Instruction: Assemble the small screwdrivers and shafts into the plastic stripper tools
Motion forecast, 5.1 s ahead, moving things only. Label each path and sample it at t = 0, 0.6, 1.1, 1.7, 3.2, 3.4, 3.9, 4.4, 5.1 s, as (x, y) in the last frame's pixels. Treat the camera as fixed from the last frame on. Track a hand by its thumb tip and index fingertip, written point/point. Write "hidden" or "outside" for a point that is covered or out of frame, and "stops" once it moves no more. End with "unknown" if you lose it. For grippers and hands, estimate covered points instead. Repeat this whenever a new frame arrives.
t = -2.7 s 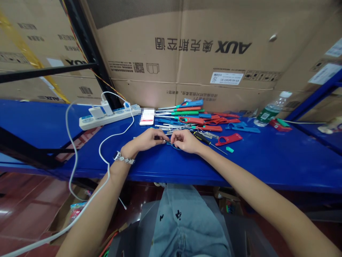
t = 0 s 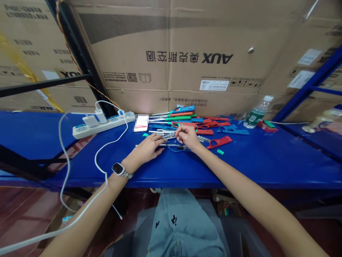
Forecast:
left hand: (164, 148)/(168, 143) (180, 129)/(183, 130) (161, 126)/(165, 126) (170, 127)/(173, 125) (183, 151)/(184, 145) (179, 145)/(179, 143) (164, 138)/(165, 140) (185, 136)/(186, 138) (189, 128)/(188, 131)
right hand: (178, 136)/(177, 136) (198, 134)/(195, 136) (173, 129)/(171, 128) (174, 125)/(175, 125) (187, 133)/(183, 125) (186, 131)/(185, 124) (185, 129)/(183, 129) (212, 135)/(208, 135) (210, 145)/(208, 143)

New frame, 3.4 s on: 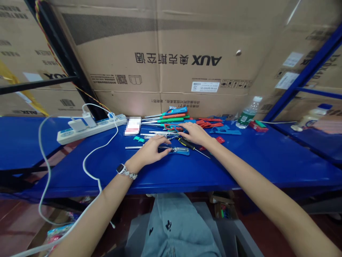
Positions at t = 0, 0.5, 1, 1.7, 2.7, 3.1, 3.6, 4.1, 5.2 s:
small green plastic trigger: hidden hidden hidden hidden hidden hidden (168, 132) (170, 141) (166, 141)
left hand: (171, 148)/(171, 146) (155, 141)/(157, 143) (177, 139)/(178, 141) (181, 130)/(180, 133) (161, 129)/(163, 131) (161, 132)/(164, 133) (169, 136)/(170, 128) (166, 139)/(165, 141) (166, 143)/(170, 138)
right hand: (179, 133)/(177, 126) (177, 131)/(175, 131) (204, 137)/(200, 137) (203, 147)/(200, 145) (177, 128)/(173, 130) (172, 132)/(169, 133) (166, 130)/(167, 133) (166, 145)/(164, 139) (167, 137)/(170, 136)

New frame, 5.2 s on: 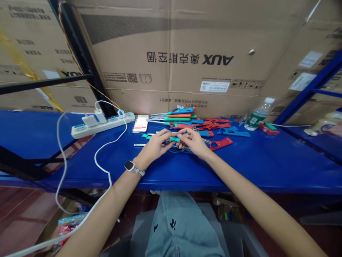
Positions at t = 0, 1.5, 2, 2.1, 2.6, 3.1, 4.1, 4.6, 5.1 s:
blue half-shell tool body with metal shaft: (174, 148) (174, 148) (175, 149) (175, 149) (175, 151) (176, 154) stops
small green plastic trigger: (175, 139) (175, 144) (173, 147) (173, 148) (175, 149) (177, 152) stops
left hand: (175, 141)/(179, 136) (172, 142)/(178, 141) (171, 145)/(175, 146) (171, 146)/(175, 146) (173, 148)/(176, 148) (175, 151)/(177, 150) (174, 152)/(176, 152) (174, 153)/(176, 153) (171, 155)/(174, 152)
right hand: (176, 135)/(178, 135) (176, 142)/(178, 147) (180, 147)/(180, 148) (180, 147)/(180, 148) (181, 147)/(179, 148) (183, 148)/(178, 149) (183, 148)/(178, 148) (178, 151)/(178, 150) (178, 155)/(177, 153)

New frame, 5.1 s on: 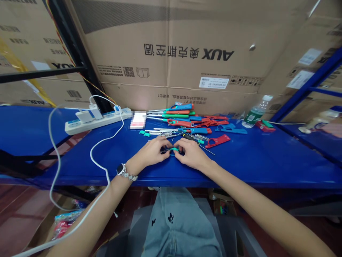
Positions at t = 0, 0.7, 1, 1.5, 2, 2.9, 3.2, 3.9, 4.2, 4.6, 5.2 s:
left hand: (168, 152)/(172, 148) (168, 149)/(173, 151) (167, 149)/(168, 152) (165, 150)/(168, 155) (166, 148)/(167, 152) (166, 149)/(168, 152) (165, 149)/(168, 152) (166, 149)/(167, 152) (166, 149)/(167, 152) (166, 149)/(168, 152) (169, 147)/(171, 147)
right hand: (176, 151)/(174, 150) (175, 149)/(175, 152) (175, 150)/(175, 152) (175, 149)/(175, 151) (175, 149)/(175, 151) (178, 147)/(177, 151) (177, 147)/(176, 149) (177, 147)/(176, 149) (176, 148)/(177, 151) (176, 148)/(176, 150) (184, 149)/(181, 143)

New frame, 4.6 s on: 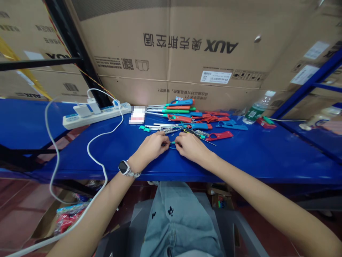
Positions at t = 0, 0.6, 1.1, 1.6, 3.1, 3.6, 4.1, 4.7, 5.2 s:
right hand: (177, 143)/(176, 146) (185, 144)/(181, 138) (182, 146)/(180, 144) stops

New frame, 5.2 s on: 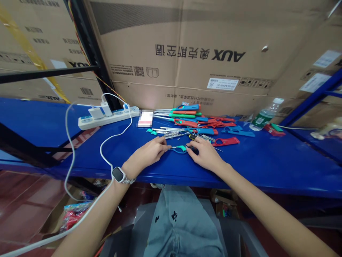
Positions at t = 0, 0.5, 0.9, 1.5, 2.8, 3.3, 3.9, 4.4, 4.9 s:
blue half-shell tool body with metal shaft: (179, 149) (174, 148) (172, 148) (173, 146) (184, 148) (184, 148) (184, 148) (184, 148) (178, 149)
blue plastic handle cover: (206, 131) (206, 131) (206, 131) (206, 131) (206, 131) (206, 131) (202, 128) (197, 128) (186, 148)
left hand: (167, 148)/(173, 149) (169, 149)/(172, 150) (169, 149)/(170, 153) (170, 147)/(174, 143) (201, 135)/(204, 136) (192, 130)/(193, 131) (181, 125)/(184, 125) (185, 122)/(187, 121) (181, 155)/(181, 142)
right hand: (187, 148)/(187, 149) (173, 148)/(172, 148) (174, 146)/(172, 148) (176, 141)/(175, 143) (227, 146)/(219, 141) (211, 138)/(207, 136) (203, 133)/(198, 128) (200, 133)/(196, 127) (193, 151)/(188, 146)

